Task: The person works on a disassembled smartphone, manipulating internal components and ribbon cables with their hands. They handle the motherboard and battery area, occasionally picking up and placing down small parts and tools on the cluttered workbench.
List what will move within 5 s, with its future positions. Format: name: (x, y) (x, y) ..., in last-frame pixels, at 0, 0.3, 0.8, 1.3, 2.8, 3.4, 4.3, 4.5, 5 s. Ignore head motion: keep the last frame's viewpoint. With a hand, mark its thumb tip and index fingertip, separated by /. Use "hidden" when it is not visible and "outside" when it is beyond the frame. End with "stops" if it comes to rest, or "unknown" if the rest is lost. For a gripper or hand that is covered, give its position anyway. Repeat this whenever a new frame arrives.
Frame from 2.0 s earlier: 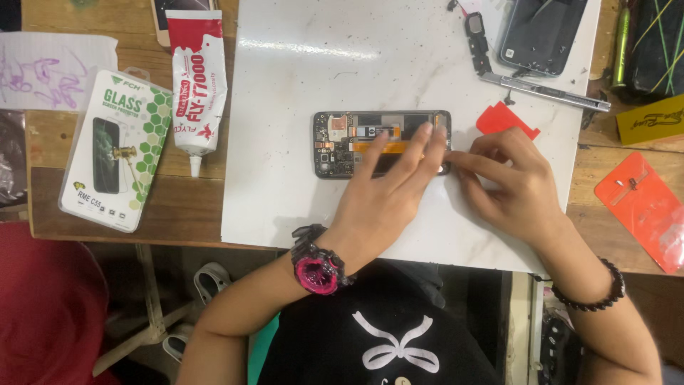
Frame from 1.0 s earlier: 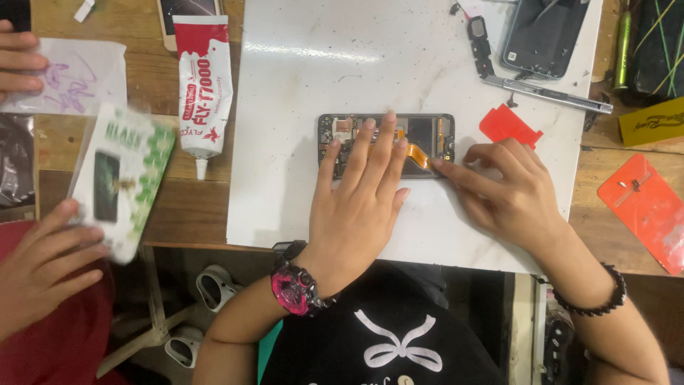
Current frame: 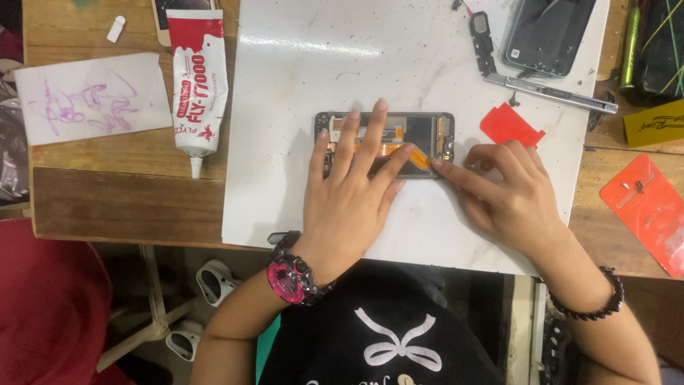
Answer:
phone motherboard: (335, 139) (335, 139) (335, 139) (335, 139) (335, 139) (335, 139) (340, 152) (336, 148) (336, 147)
left hand: (403, 188)/(412, 146) (389, 187)/(397, 145) (379, 184)/(387, 150) (368, 185)/(374, 151) (328, 184)/(326, 133) (335, 169)/(342, 132) (328, 184)/(349, 126) (324, 180)/(355, 106) (324, 179)/(345, 118)
right hand: (455, 183)/(437, 165) (454, 183)/(437, 165) (454, 183)/(434, 165) (453, 183)/(433, 165) (455, 180)/(438, 166) (458, 183)/(437, 165) (414, 195)/(405, 115) (419, 193)/(407, 110) (417, 190)/(411, 118)

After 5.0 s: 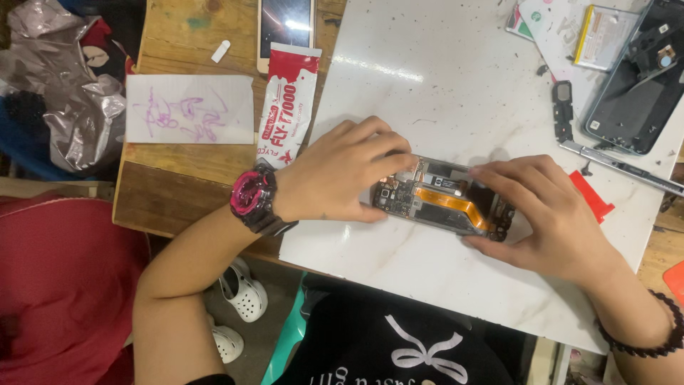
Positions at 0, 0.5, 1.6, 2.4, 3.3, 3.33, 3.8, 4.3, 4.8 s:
opened smartphone frame with orange ribbon cable: (442, 197) (447, 194) (446, 192) (446, 193) (443, 197) (442, 197) (447, 199) (459, 196) (463, 196)
phone motherboard: (398, 187) (400, 187) (400, 185) (399, 185) (396, 189) (396, 189) (397, 197) (408, 193) (411, 190)
red and white glue tube: (286, 112) (286, 112) (286, 112) (277, 107) (274, 103) (274, 103) (274, 103) (274, 103) (255, 108)
left hand: (380, 214)/(411, 162) (385, 216)/(409, 163) (391, 217)/(413, 167) (385, 174)/(381, 153) (399, 209)/(390, 158) (401, 205)/(390, 158) (405, 190)/(406, 174) (415, 183)/(413, 174) (422, 183)/(420, 180)
right hand: (470, 239)/(476, 172) (476, 235)/(470, 196) (475, 238)/(473, 199) (473, 238)/(471, 198) (467, 241)/(466, 169) (467, 240)/(468, 169) (474, 224)/(478, 174) (496, 202)/(493, 175) (496, 205)/(499, 181)

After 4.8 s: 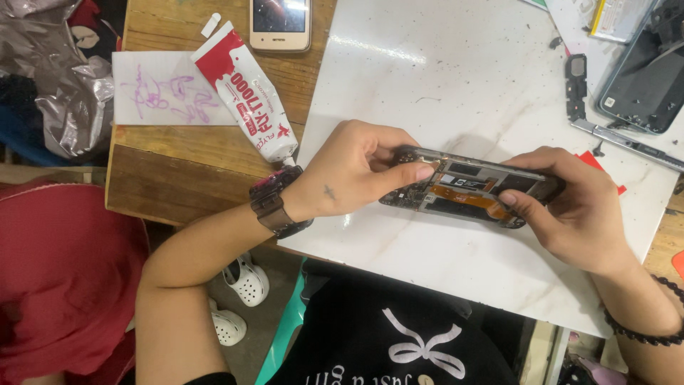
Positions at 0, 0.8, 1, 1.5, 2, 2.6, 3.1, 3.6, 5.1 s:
opened smartphone frame with orange ribbon cable: (470, 188) (465, 190) (464, 190) (463, 193) (498, 157) (435, 168) (419, 195) stops
phone motherboard: (415, 182) (412, 182) (413, 183) (412, 186) (465, 133) (418, 128) (425, 152) (425, 157) (426, 159)
left hand: (427, 175)/(424, 172) (427, 160)/(436, 178) (426, 161)/(435, 176) (429, 165)/(437, 180) (430, 201)/(446, 201) (445, 156)/(484, 138) (439, 183)/(468, 170) (437, 191)/(459, 176) (439, 180)/(458, 183)
right hand: (504, 196)/(508, 171) (501, 203)/(506, 173) (500, 204)/(505, 172) (499, 205)/(503, 175) (533, 183)/(549, 158) (485, 208)/(484, 197) (471, 182)/(488, 129) (456, 183)/(476, 132) (452, 184)/(471, 147)

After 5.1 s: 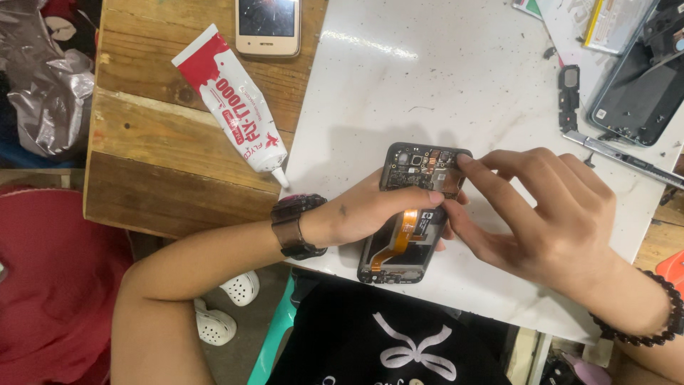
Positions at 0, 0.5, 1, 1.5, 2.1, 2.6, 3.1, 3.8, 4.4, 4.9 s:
opened smartphone frame with orange ribbon cable: (414, 214) (415, 214) (419, 217) (422, 216) (425, 214) (424, 222) (424, 247) (422, 225) stops
phone motherboard: (425, 172) (427, 173) (433, 177) (437, 179) (442, 177) (452, 180) (460, 219) (452, 189) stops
left hand: (438, 196)/(457, 195) (439, 184)/(462, 188) (443, 190)/(465, 196) (437, 181)/(462, 198) (440, 184)/(464, 192) (434, 176)/(461, 204) (456, 221)/(464, 247) (416, 166)/(464, 204) stops
right hand: (452, 200)/(473, 164) (456, 197)/(468, 165) (467, 192)/(462, 159) (465, 187)/(453, 177) (464, 187)/(461, 175) (468, 190)/(462, 170) (459, 201)/(449, 191) (464, 230)/(488, 163) (469, 219)/(489, 172) (467, 222)/(482, 167)

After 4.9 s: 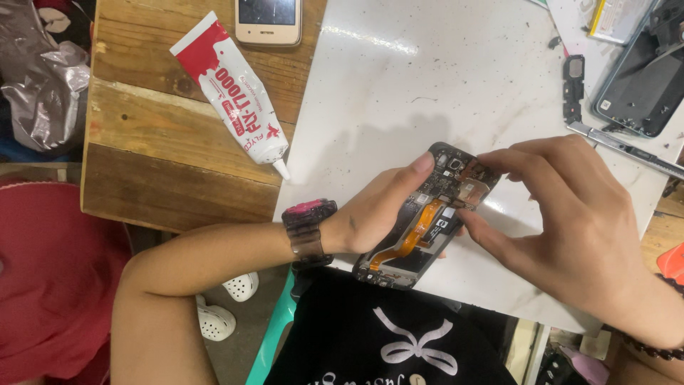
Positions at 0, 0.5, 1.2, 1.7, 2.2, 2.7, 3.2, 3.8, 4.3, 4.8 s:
left hand: (421, 156)/(466, 192) (422, 159)/(464, 198) (420, 158)/(465, 190) (419, 158)/(464, 192) (420, 158)/(461, 190) (410, 152)/(464, 175) (413, 158)/(464, 192) (445, 182)/(464, 193) (440, 175)/(464, 192) (449, 198)/(466, 195)
right hand: (473, 215)/(490, 159) (473, 207)/(493, 163) (472, 208)/(496, 164) (474, 202)/(505, 164) (468, 206)/(510, 170) (494, 193)/(503, 164) (493, 182)/(498, 169) (488, 177)/(496, 158) (493, 187)/(486, 157) (483, 186)/(471, 148)

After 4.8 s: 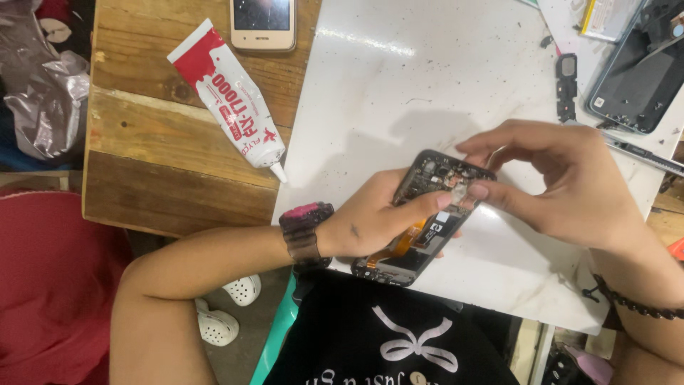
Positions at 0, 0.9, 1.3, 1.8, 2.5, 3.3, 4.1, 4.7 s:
opened smartphone frame with orange ribbon cable: (423, 218) (423, 215) (425, 196) (425, 179) (431, 189) (437, 191) (444, 189) (445, 188)
phone motherboard: (447, 184) (445, 176) (432, 153) (421, 135) (434, 151) (442, 154) (448, 147) (451, 142)
left hand: (443, 201)/(460, 198) (441, 188)/(461, 187) (425, 165)/(449, 160) (416, 154)/(446, 146) (427, 167)/(450, 161) (433, 172)/(451, 169) (431, 229)/(455, 165) (441, 218)/(454, 174)
right hand: (477, 190)/(463, 152) (473, 189)/(459, 158) (459, 204)/(472, 101) (409, 238)/(465, 140) (423, 201)/(470, 111) (436, 183)/(479, 119) (443, 177)/(484, 111) (447, 174)/(486, 107)

